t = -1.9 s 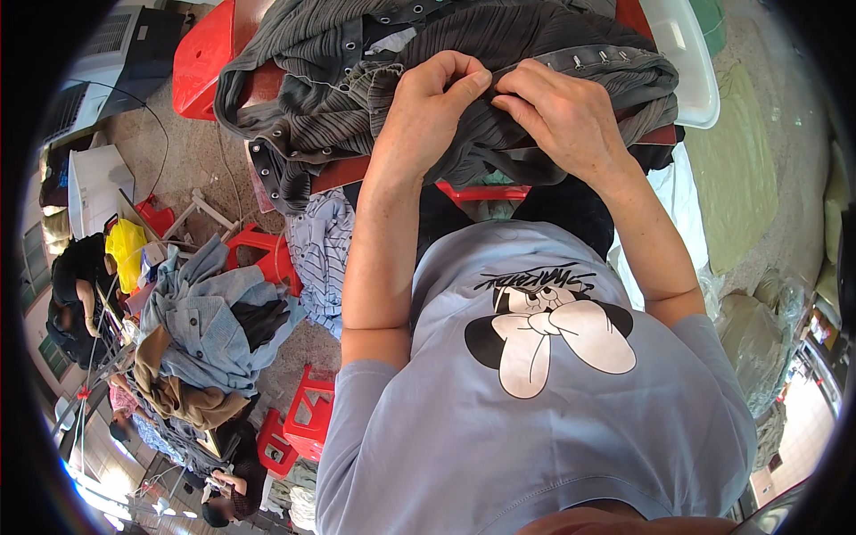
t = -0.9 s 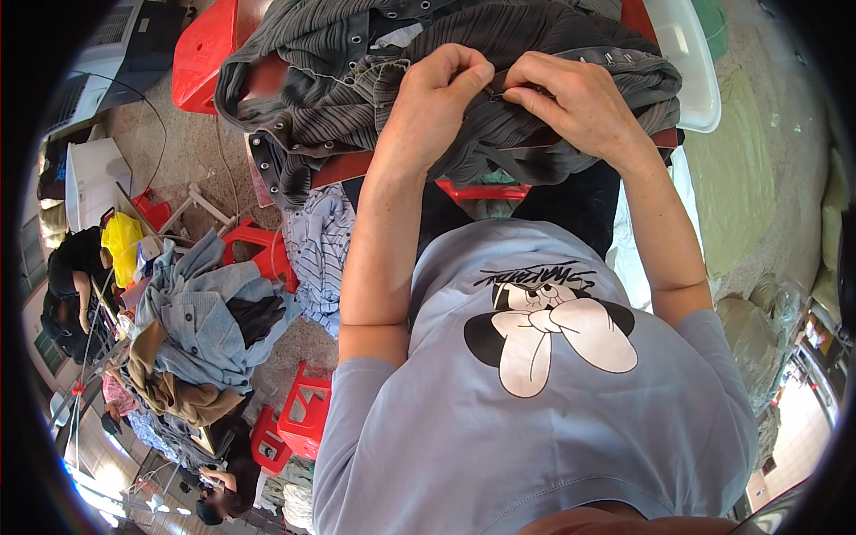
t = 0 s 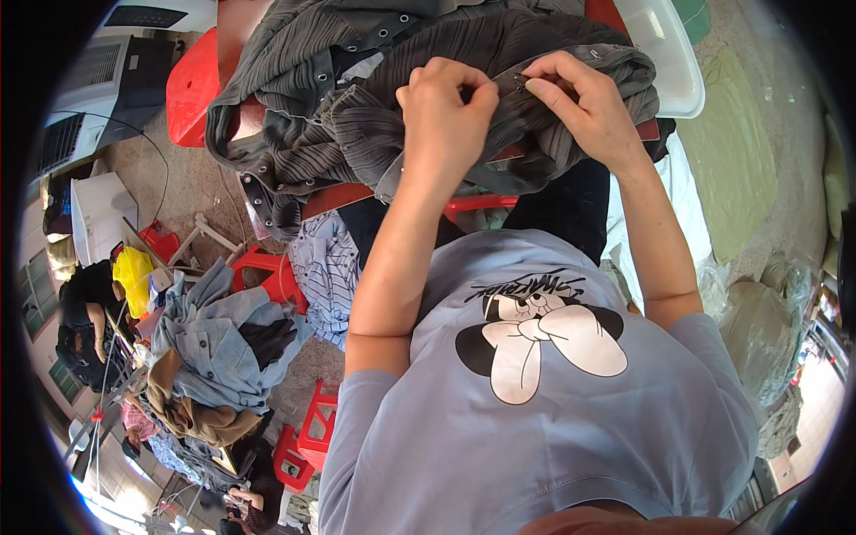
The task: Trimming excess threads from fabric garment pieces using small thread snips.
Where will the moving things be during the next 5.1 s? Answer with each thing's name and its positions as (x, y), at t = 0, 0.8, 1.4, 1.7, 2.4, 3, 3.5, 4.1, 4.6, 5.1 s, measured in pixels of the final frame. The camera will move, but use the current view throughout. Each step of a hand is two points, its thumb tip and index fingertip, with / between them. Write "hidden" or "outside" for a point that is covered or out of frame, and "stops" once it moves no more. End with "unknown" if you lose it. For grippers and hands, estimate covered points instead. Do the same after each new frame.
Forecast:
dark grey pleated garment with metal hooks: (381, 107) (376, 106) (401, 91) (406, 88) (408, 86) (399, 84) (398, 85) (391, 88) (405, 87) (410, 89)
small black thread snips: (532, 82) (498, 93) (570, 75) (564, 76) (551, 79) (553, 85) (525, 78) (609, 74) (585, 85) (572, 92)
left hand: (488, 90)/(484, 91) (478, 80)/(482, 80) (527, 86)/(521, 68) (526, 80)/(515, 72) (520, 74)/(512, 62) (500, 59)/(496, 57) (502, 58)/(504, 60) (488, 67)/(493, 34) (523, 74)/(520, 69) (530, 94)/(536, 77)
right hand: (533, 84)/(532, 75) (506, 96)/(513, 88) (568, 70)/(564, 65) (559, 77)/(558, 70) (551, 87)/(559, 76) (542, 92)/(553, 83) (527, 87)/(537, 78) (598, 68)/(597, 65) (570, 83)/(575, 77) (567, 95)/(576, 88)

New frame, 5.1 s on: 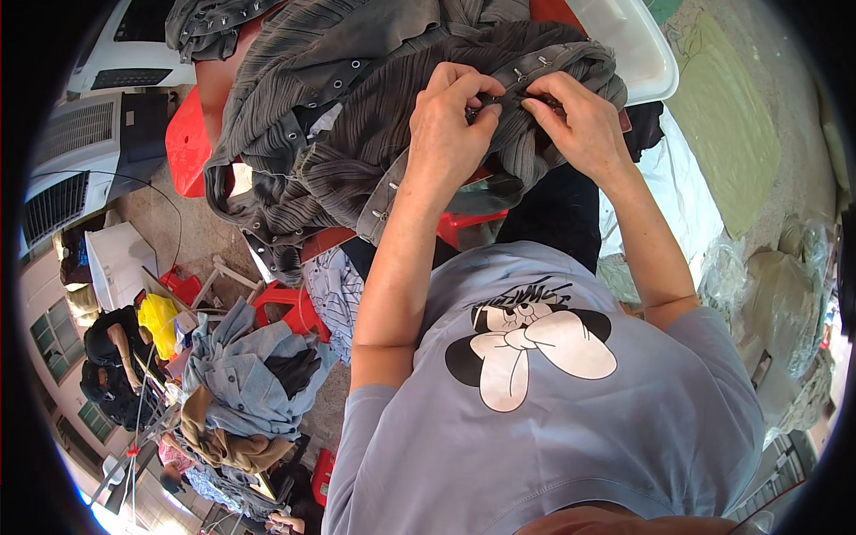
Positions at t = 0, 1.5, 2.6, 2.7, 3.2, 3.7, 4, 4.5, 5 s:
dark grey pleated garment with metal hooks: (377, 128) (375, 130) (392, 112) (392, 111) (389, 111) (395, 110) (395, 109) (389, 111) (396, 111)
small black thread snips: (535, 99) (497, 97) (543, 74) (542, 70) (527, 65) (583, 75) (569, 82) (531, 95) (544, 98)
left hand: (493, 110)/(495, 92) (476, 88)/(474, 89) (513, 56)/(507, 57) (513, 54)/(512, 56) (513, 52)/(516, 55) (506, 91)/(501, 75) (496, 86)/(497, 81) (489, 95)/(484, 79) (502, 100)/(500, 90)
right hand: (530, 103)/(538, 93) (506, 105)/(522, 96) (546, 81)/(551, 69) (543, 76)/(549, 66) (530, 73)/(541, 64) (568, 71)/(570, 68) (559, 81)/(558, 75) (529, 104)/(535, 88) (541, 107)/(549, 91)

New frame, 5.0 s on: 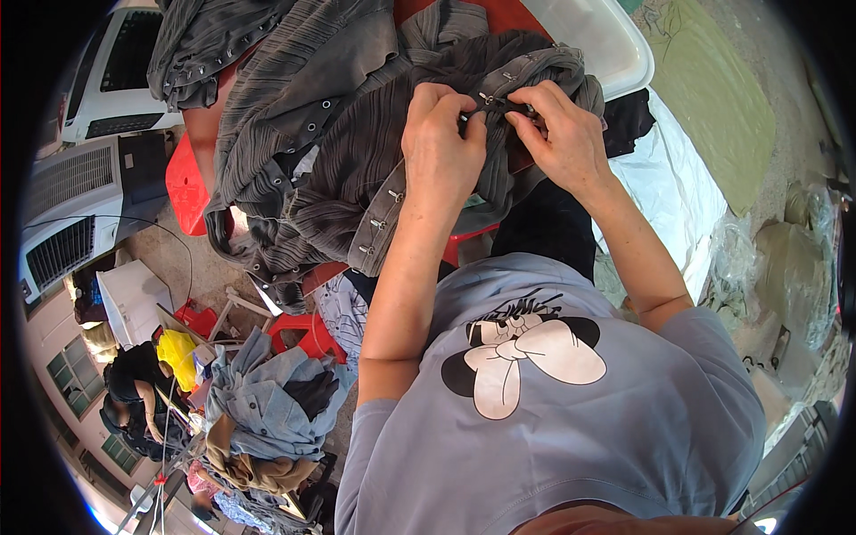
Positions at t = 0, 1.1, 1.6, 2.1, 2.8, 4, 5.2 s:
dark grey pleated garment with metal hooks: (372, 143) (367, 145) (369, 145) (361, 145) (360, 149) (353, 148) (345, 153)
small black thread snips: (515, 108) (501, 110) (509, 96) (501, 89) (503, 97) (510, 102) (461, 105)
right hand: (514, 118)/(519, 100) (501, 119)/(505, 101) (503, 105)/(508, 87) (490, 107)/(485, 83) (476, 96)/(478, 96) (499, 106)/(509, 96) (471, 104)/(479, 94)

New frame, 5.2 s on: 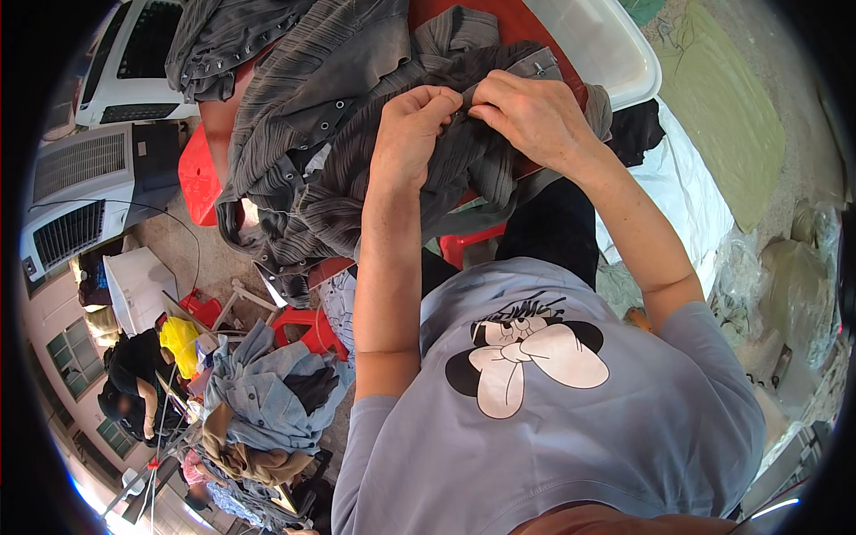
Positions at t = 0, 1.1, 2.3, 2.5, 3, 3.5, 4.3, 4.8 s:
dark grey pleated garment with metal hooks: (356, 152) (360, 146) (386, 133) (386, 133) (390, 134) (390, 134) (375, 138) (370, 141)
small black thread snips: (469, 111) (565, 87) (532, 103) (533, 103) (531, 108) (529, 103) (527, 118) (514, 113)
left hand: (455, 97)/(461, 99) (446, 85)/(445, 75) (492, 88)/(486, 83) (491, 93)/(486, 92) (503, 103)/(504, 99) (496, 106)/(497, 89) (484, 118)/(456, 64) (483, 118)/(451, 68)
right hand: (479, 110)/(488, 101) (554, 79)/(548, 82) (531, 108)/(540, 99) (533, 108)/(542, 99) (532, 115)/(544, 108) (530, 109)/(541, 98) (521, 126)/(536, 113) (513, 119)/(527, 110)

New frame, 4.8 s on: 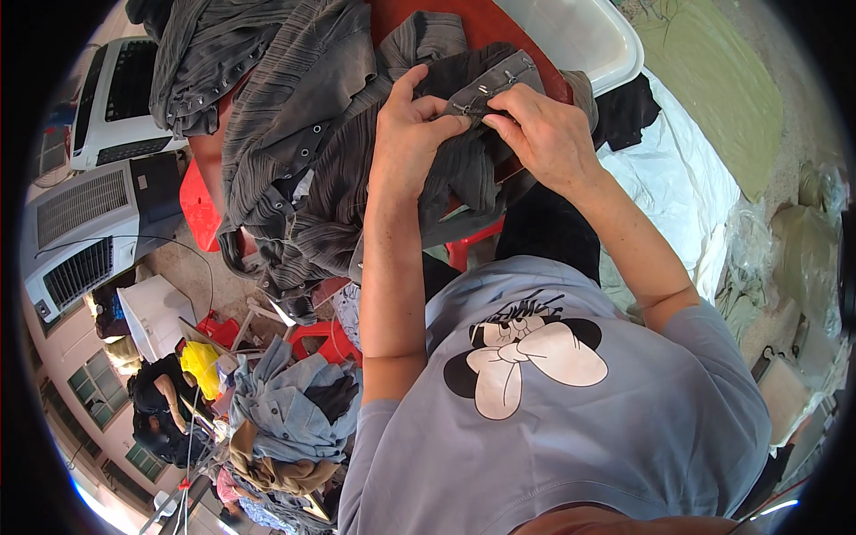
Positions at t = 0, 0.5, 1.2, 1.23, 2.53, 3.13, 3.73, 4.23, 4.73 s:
small black thread snips: (490, 114) (491, 112) (486, 111) (486, 112) (541, 147) (539, 118) (516, 125) (526, 95) (539, 105)
left hand: (460, 122)/(423, 75) (463, 122)/(433, 75) (463, 124)/(439, 77) (463, 124)/(439, 77) (474, 91)/(477, 66) (475, 95)/(478, 66) (485, 101)/(478, 67) (498, 98)/(508, 95) (493, 91)/(501, 94)
right hand: (489, 120)/(503, 108) (494, 119)/(501, 104) (490, 117)/(500, 107) (490, 116)/(501, 108) (525, 153)/(525, 142) (527, 112)/(522, 98) (522, 117)/(512, 100) (517, 97)/(515, 79) (524, 110)/(534, 99)

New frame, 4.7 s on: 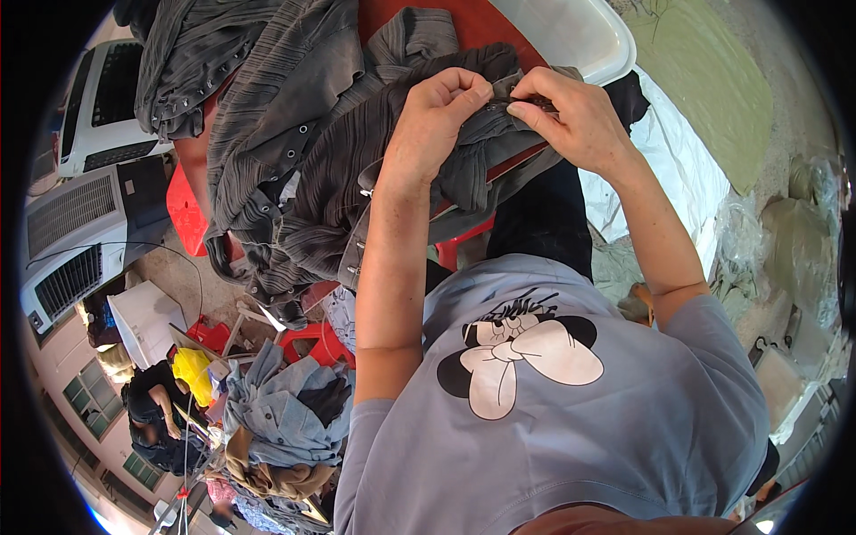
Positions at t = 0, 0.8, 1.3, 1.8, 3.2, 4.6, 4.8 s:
dark grey pleated garment with metal hooks: (352, 154) (353, 155) (351, 152) (349, 148) (329, 173) stops
small black thread snips: (531, 102) (533, 109) (558, 78) (553, 72) (489, 156) (480, 143) (515, 144)
right hand: (516, 107)/(526, 96) (512, 118)/(525, 111) (533, 79)/(522, 56) (536, 93)/(537, 98) (490, 147)/(487, 137) (501, 143)/(490, 137) (509, 144)/(502, 129)

